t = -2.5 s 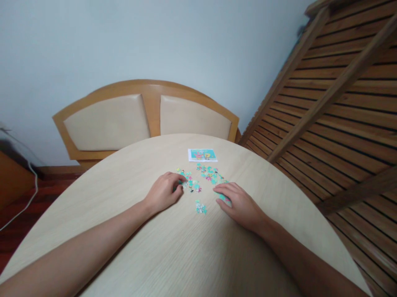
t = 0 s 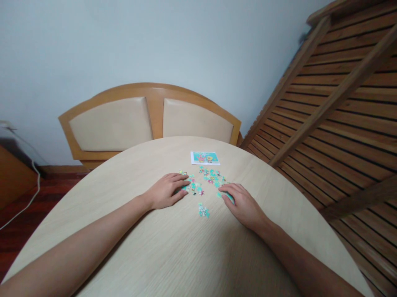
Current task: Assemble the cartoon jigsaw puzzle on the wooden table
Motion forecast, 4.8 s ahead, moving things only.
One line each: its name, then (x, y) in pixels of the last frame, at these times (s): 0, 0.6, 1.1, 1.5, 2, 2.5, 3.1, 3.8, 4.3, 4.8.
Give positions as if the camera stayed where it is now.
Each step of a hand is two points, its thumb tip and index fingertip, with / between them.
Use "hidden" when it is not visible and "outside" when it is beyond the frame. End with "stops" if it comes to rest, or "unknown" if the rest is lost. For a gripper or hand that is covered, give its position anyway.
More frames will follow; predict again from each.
pink and teal puzzle piece: hidden hidden hidden hidden (201, 170) (206, 176) (210, 216) (208, 212) stops
left hand: (187, 192)/(192, 184) (181, 183)/(183, 182) (185, 189)/(189, 180) (186, 191)/(190, 179) (189, 207)/(201, 204) (190, 218)/(202, 214) (194, 224)/(202, 215) stops
right hand: (223, 194)/(218, 191) (208, 200)/(205, 186) (206, 194)/(206, 179) (202, 193)/(200, 182) (201, 172)/(200, 172) (209, 174)/(205, 175) (213, 210)/(209, 215) (210, 213)/(214, 216) (212, 216)/(214, 218) (209, 218)/(206, 214)

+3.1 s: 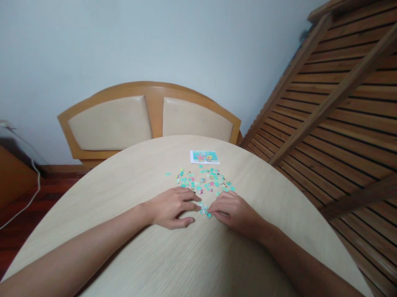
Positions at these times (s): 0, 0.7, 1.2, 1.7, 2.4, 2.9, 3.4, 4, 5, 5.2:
teal patterned puzzle piece: hidden hidden hidden hidden hidden hidden hidden (203, 179) (210, 209) (209, 213)
right hand: (212, 209)/(208, 213) (210, 212)/(213, 215) (211, 215)/(214, 217) (208, 216)/(206, 213) (207, 221)/(203, 223) (208, 223)/(204, 227) (213, 196)/(209, 196) (203, 180)/(202, 179) (211, 210)/(207, 209) (210, 214)/(208, 213)

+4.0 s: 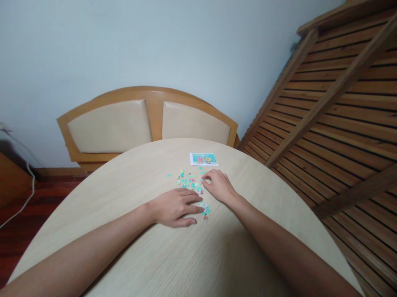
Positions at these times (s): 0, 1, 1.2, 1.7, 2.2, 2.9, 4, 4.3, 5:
teal patterned puzzle piece: (203, 180) (211, 208) (210, 211) (211, 215) (209, 216) (208, 219) stops
right hand: (203, 181)/(202, 180) (211, 208)/(208, 208) (211, 212)/(208, 211) (213, 218)/(209, 214) (211, 220)/(208, 214) (209, 221)/(207, 218) (207, 227)/(205, 221) (206, 225)/(205, 222) (223, 200)/(219, 192)

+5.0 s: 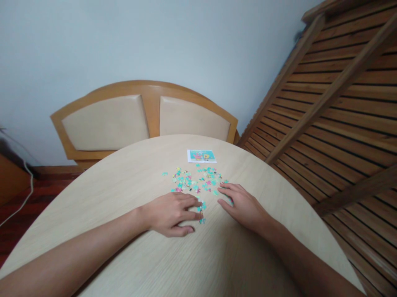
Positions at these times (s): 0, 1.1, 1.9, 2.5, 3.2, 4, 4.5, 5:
partly assembled cartoon puzzle section: (202, 210) (202, 210) (205, 215) (208, 219) (207, 220) (207, 220) (205, 218) (205, 217)
teal patterned puzzle piece: (202, 221) (202, 221) (204, 229) (206, 235) (206, 236) (206, 236) (206, 230) (205, 229)
white-edged teal puzzle piece: hidden (229, 184) (226, 191) (209, 203) (207, 206) (206, 207) (204, 206) (204, 205)
left hand: (194, 232)/(203, 220) (193, 234)/(203, 221) (196, 240)/(207, 230) (197, 249)/(209, 236) (197, 249)/(208, 236) (198, 248)/(209, 236) (198, 237)/(206, 229) (192, 203)/(198, 204)
right hand: (220, 199)/(216, 190) (233, 187)/(228, 185) (227, 191)/(225, 190) (212, 201)/(208, 203) (209, 204)/(206, 208) (208, 207)/(206, 209) (209, 211)/(204, 209) (210, 211)/(205, 209)

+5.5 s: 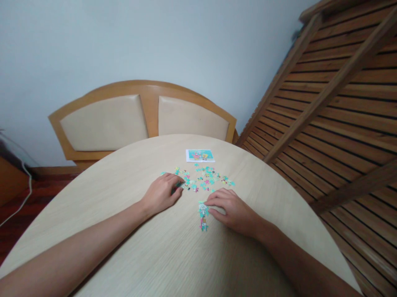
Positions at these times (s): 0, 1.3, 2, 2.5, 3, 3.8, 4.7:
partly assembled cartoon puzzle section: (203, 216) (205, 201) (201, 202) (201, 203) (201, 203) (200, 206) (200, 221)
pink and teal puzzle piece: (203, 221) (203, 205) hidden hidden (198, 207) hidden (200, 223)
teal patterned puzzle piece: (204, 228) (202, 209) hidden hidden (196, 211) (197, 215) (200, 232)
white-edged teal puzzle piece: (202, 204) (207, 194) (203, 196) (203, 196) (203, 196) (202, 197) (201, 203)
pale green puzzle piece: (182, 185) (193, 215) (194, 216) (193, 216) (193, 220) (194, 221) (201, 240)
left hand: (180, 188)/(184, 184) (195, 221)/(196, 216) (197, 227)/(197, 217) (197, 227)/(196, 217) (193, 226)/(197, 223) (190, 225)/(199, 226) (191, 228)/(202, 225)
right hand: (209, 210)/(204, 207) (212, 204)/(207, 196) (209, 207)/(204, 200) (209, 207)/(204, 199) (209, 208)/(204, 200) (209, 209)/(204, 201) (232, 192)/(230, 193)

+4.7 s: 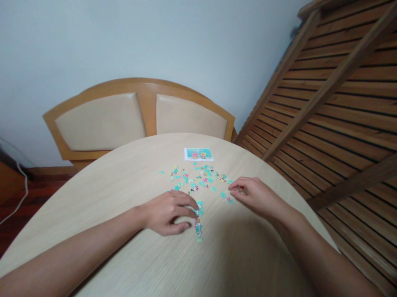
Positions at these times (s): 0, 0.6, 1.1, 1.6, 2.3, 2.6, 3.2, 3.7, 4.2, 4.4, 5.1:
left hand: (190, 228)/(201, 224) (176, 192)/(180, 179) (186, 200)/(192, 197) (183, 193)/(188, 183) (185, 194)/(189, 187) (187, 200)/(197, 192) (187, 199)/(195, 192) (191, 201)/(201, 194) (193, 213)/(208, 196) (194, 214)/(207, 195) (194, 214)/(201, 212)
right hand: (231, 190)/(228, 192) (227, 190)/(223, 188) (220, 192)/(216, 189) (212, 205)/(205, 196) (211, 207)/(205, 191) (212, 202)/(207, 189) (213, 201)/(207, 192) (212, 191)/(212, 188) (210, 191)/(209, 189) (214, 188)/(211, 188) (211, 196)/(207, 192)

